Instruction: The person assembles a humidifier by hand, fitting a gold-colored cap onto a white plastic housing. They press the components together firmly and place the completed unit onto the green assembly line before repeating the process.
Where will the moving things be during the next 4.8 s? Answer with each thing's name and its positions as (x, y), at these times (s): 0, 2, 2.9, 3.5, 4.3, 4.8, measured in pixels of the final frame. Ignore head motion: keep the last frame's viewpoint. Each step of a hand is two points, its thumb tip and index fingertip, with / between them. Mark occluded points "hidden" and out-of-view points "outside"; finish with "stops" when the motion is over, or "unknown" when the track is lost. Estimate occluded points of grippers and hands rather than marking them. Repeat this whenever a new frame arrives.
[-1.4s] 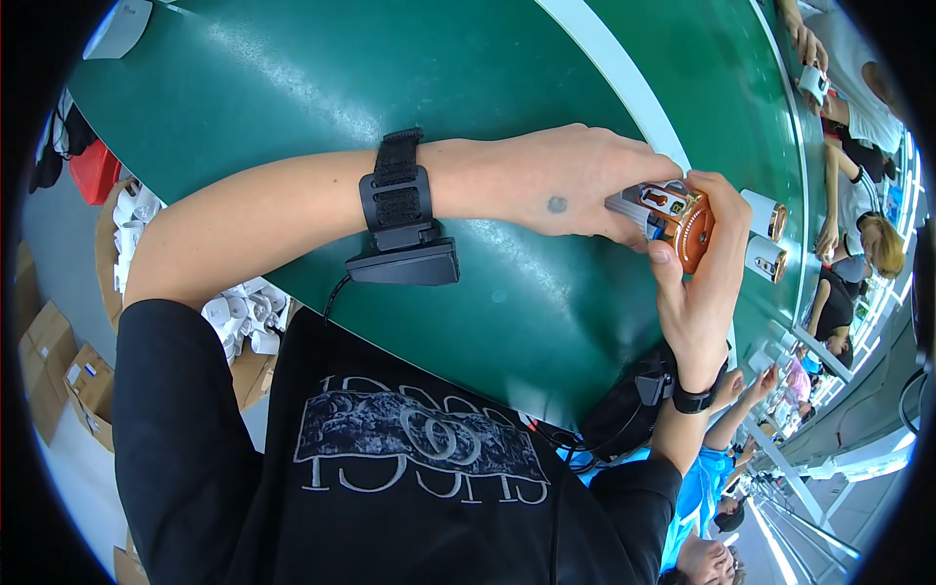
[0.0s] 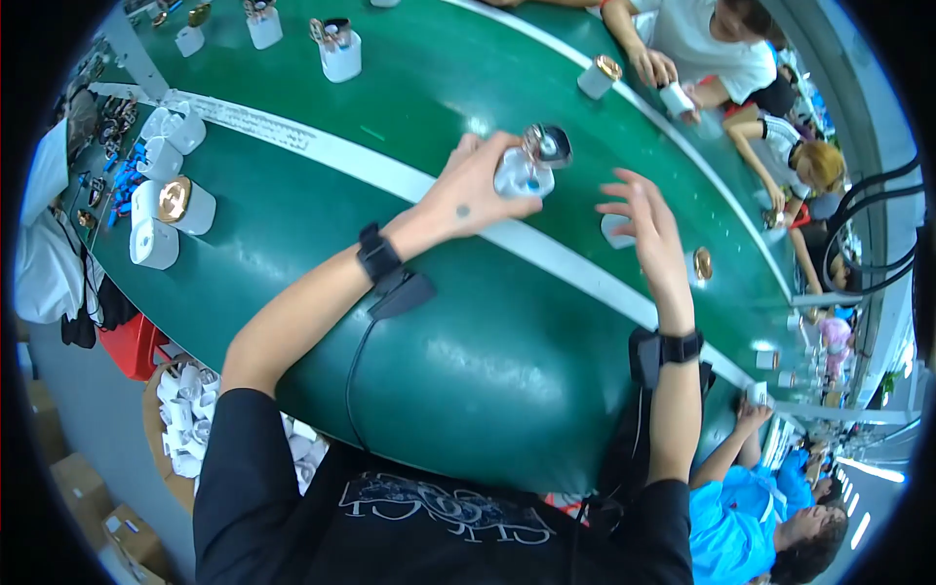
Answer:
white humidifier with gold cap: (526, 167) (547, 297) (549, 301) (538, 310) (549, 307) (557, 278)
left hand: (529, 203)/(517, 147) (543, 326)/(551, 272) (545, 329)/(555, 270) (552, 314)/(559, 297) (559, 295)/(574, 267) (568, 279)/(568, 249)
right hand: (611, 194)/(622, 173) (558, 322)/(564, 258) (555, 328)/(567, 261) (537, 346)/(539, 258) (535, 336)/(553, 271) (553, 299)/(570, 246)

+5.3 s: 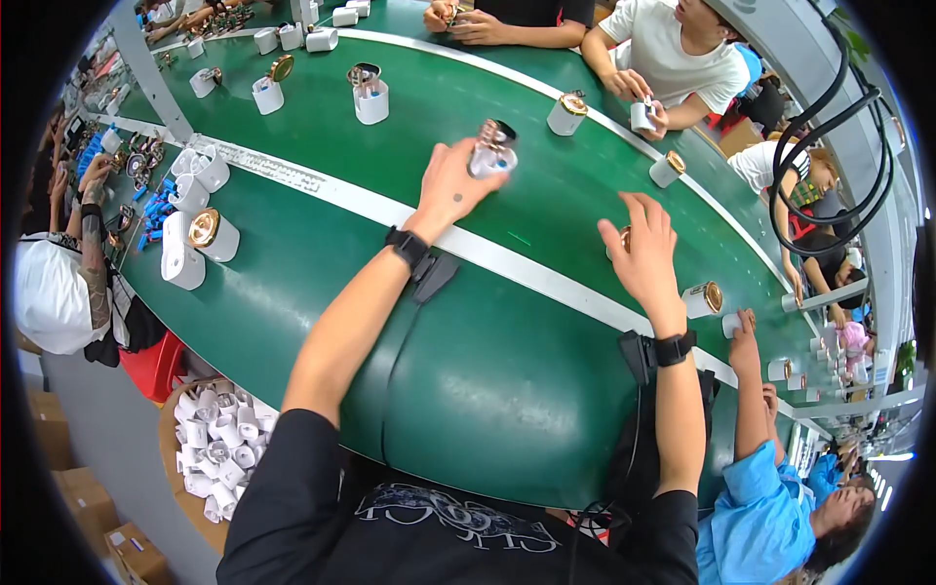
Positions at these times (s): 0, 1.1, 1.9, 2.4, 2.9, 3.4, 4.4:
white humidifier with gold cap: (626, 241) (691, 326) stops
white humidifier with gold cap: (493, 152) (524, 314) (499, 317) (506, 321) (508, 320) (513, 318) (516, 330)
left hand: (501, 182)/(477, 139) (533, 325)/(539, 298) (536, 348)/(542, 300) (533, 355)/(538, 310) (537, 354)/(537, 314) (535, 353)/(539, 317) (540, 340)/(546, 316)
right hand: (608, 225)/(625, 195) (565, 309)/(575, 290) (542, 325)/(537, 293) (540, 327)/(540, 282) (533, 331)/(530, 283) (537, 330)/(533, 282) (521, 351)/(520, 306)

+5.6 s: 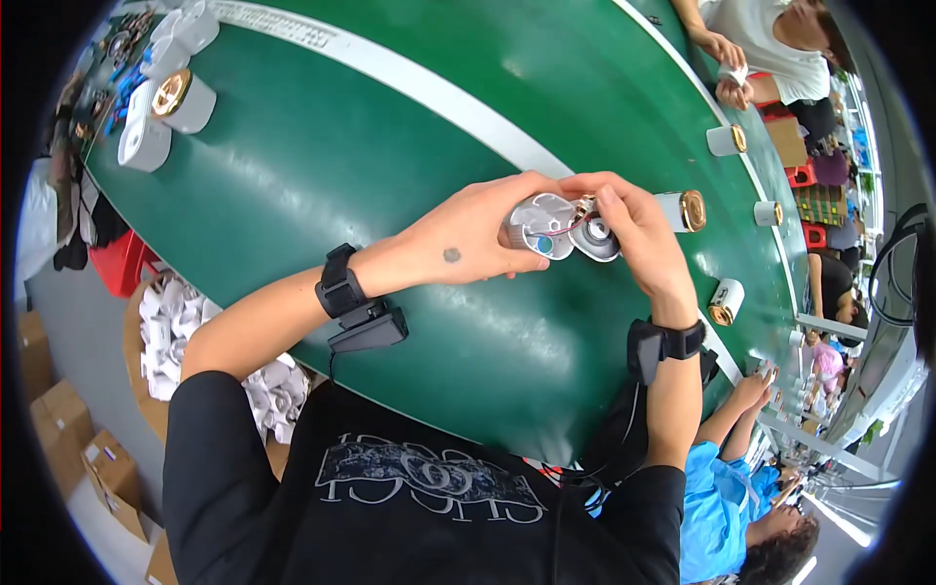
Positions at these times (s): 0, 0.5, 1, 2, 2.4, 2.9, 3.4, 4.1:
white humidifier with gold cap: (553, 227) (545, 228) (545, 244) (553, 252) (551, 250) (543, 245) (551, 249) (550, 248)
left hand: (542, 258)/(554, 195) (545, 257)/(553, 205) (550, 246)/(547, 237) (547, 288)/(554, 234) (547, 286)/(552, 231) (541, 283)/(551, 226) (543, 288)/(558, 229) (550, 286)/(560, 230)
right hand: (588, 190)/(561, 180) (590, 217)/(589, 178) (568, 222)/(552, 196) (565, 276)/(572, 208) (558, 274)/(569, 205) (550, 269)/(555, 198) (559, 267)/(564, 202) (552, 273)/(561, 207)

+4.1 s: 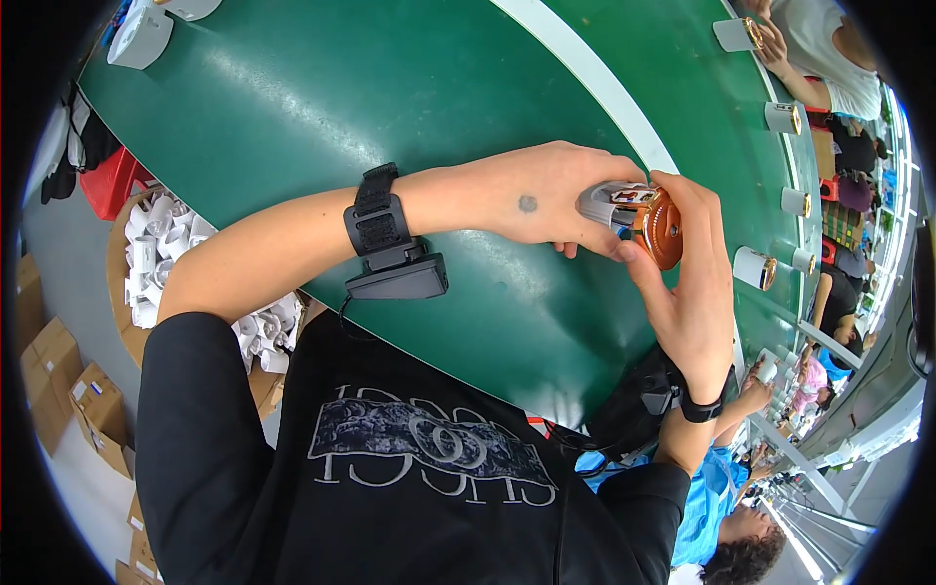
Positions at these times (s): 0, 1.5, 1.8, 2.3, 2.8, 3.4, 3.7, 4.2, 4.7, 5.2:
white humidifier with gold cap: (632, 215) (635, 223) (638, 223) (640, 223) (647, 246) (652, 275) (649, 283) (647, 276) (638, 277) (648, 265)
left hand: (625, 259)/(639, 195) (619, 263)/(638, 204) (618, 262)/(634, 203) (620, 266)/(639, 203) (616, 271)/(645, 206) (605, 296)/(634, 234) (602, 304)/(630, 243) (611, 304)/(626, 236) (603, 305)/(620, 235) (600, 294)/(618, 235)
right hand: (630, 244)/(659, 176) (639, 261)/(655, 185) (636, 260)/(667, 187) (639, 259)/(661, 183) (637, 297)/(661, 206) (636, 327)/(662, 240) (635, 332)/(658, 247) (629, 318)/(651, 237) (627, 317)/(641, 234) (631, 309)/(668, 214)

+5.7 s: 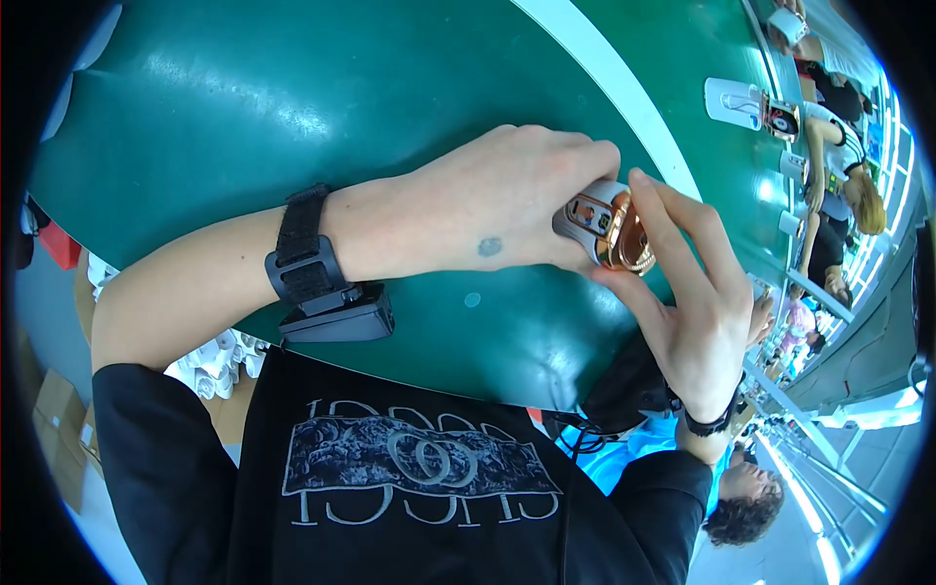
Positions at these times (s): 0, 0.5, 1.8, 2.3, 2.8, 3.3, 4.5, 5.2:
white humidifier with gold cap: (605, 225) (604, 203) (612, 151) (641, 103) (694, 131) (640, 119) (655, 109) (643, 127)
left hand: (583, 249)/(597, 187) (584, 230)/(588, 167) (630, 147)/(616, 125) (629, 183)/(711, 59) (612, 178)/(779, 80) outside (599, 159)/(632, 72) outside
right hand: (604, 279)/(636, 178) (599, 257)/(628, 156) (593, 0)/(582, 34) (750, 71)/(634, 19) (705, 91)/(693, 38) (628, 104)/(659, 70) (733, 108)/(686, 53) (725, 111)/(682, 87)

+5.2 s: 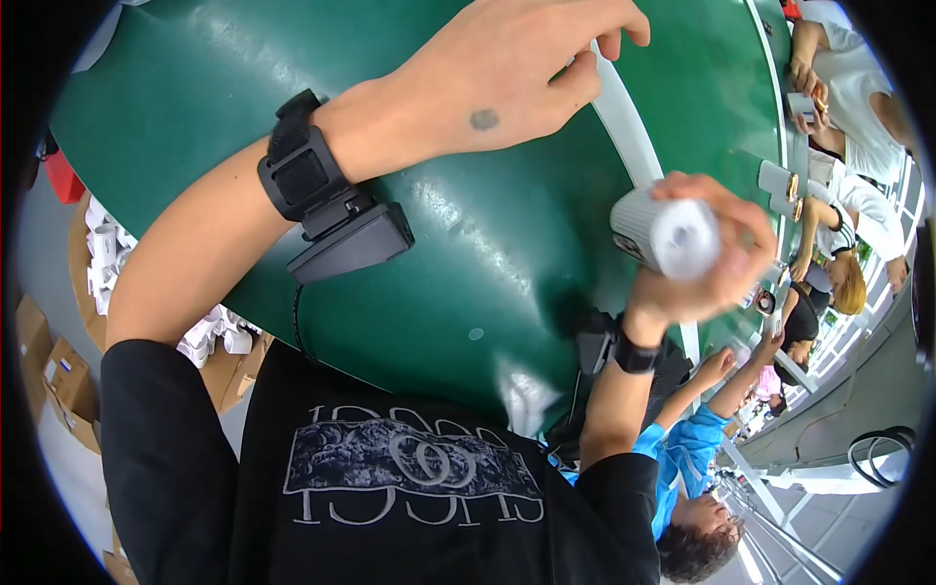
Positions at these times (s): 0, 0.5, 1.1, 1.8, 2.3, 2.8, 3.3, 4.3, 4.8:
white humidifier with gold cap: (665, 231) (668, 265) (666, 244) (642, 243) (671, 275) (664, 234) (662, 210) (737, 252) (701, 219)
left hand: (612, 59)/(643, 25) (607, 239)/(672, 193) (593, 300)/(696, 193) (572, 322)/(695, 173) (584, 345)/(713, 180) (585, 249)/(660, 167) (598, 209)/(646, 157) (679, 266)/(721, 182) (662, 309)/(709, 300)
right hand: (744, 240)/(713, 200) (783, 277)/(760, 215) (759, 228)/(716, 178) (748, 219)/(702, 170) (745, 264)/(722, 185) (692, 233)/(718, 197) (698, 201)/(713, 188) (795, 236)/(759, 213) (762, 212)/(695, 180)

